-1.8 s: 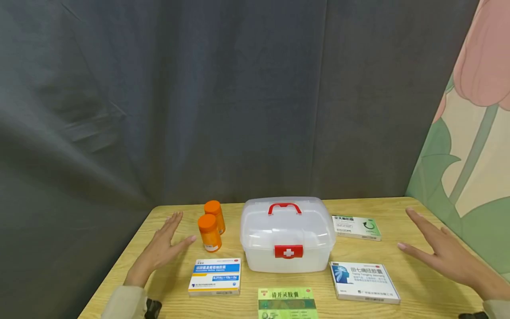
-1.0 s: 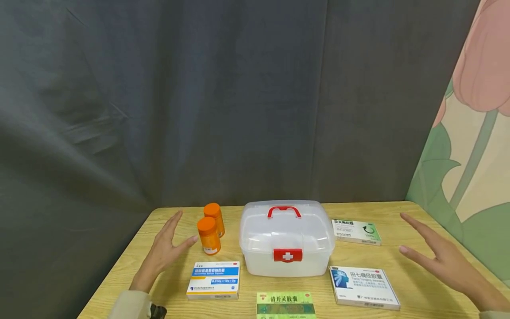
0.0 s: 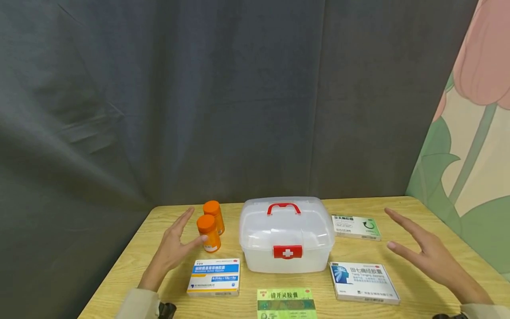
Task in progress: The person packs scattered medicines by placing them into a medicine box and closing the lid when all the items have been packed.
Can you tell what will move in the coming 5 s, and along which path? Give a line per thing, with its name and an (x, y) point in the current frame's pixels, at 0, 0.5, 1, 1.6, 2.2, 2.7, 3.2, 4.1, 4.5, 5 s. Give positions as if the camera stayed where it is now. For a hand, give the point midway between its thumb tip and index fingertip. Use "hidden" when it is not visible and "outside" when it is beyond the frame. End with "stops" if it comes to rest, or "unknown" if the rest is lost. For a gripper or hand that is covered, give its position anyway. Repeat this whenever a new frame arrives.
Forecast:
left hand: (205, 223) (210, 224) (214, 224) (218, 225) (223, 226) (225, 226) (233, 227) (242, 230) stops
right hand: (394, 225) (388, 227) (383, 228) (378, 230) (371, 231) (367, 231) (363, 231) (352, 232) (348, 234) (342, 235)

